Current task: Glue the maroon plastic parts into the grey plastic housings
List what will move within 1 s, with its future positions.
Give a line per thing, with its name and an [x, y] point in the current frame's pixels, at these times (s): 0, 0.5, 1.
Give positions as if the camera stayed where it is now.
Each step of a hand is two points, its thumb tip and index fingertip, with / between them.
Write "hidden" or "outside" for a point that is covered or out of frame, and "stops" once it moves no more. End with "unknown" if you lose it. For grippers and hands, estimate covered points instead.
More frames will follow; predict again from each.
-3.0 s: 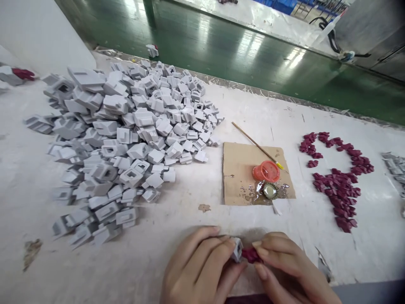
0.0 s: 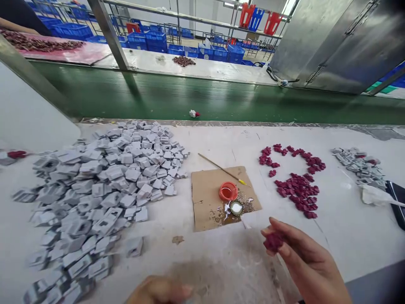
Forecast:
maroon plastic part: [273, 242] [240, 207] [245, 239]
right hand: [276, 241]/[271, 224] [247, 211]/[240, 207] [249, 244]/[246, 237]

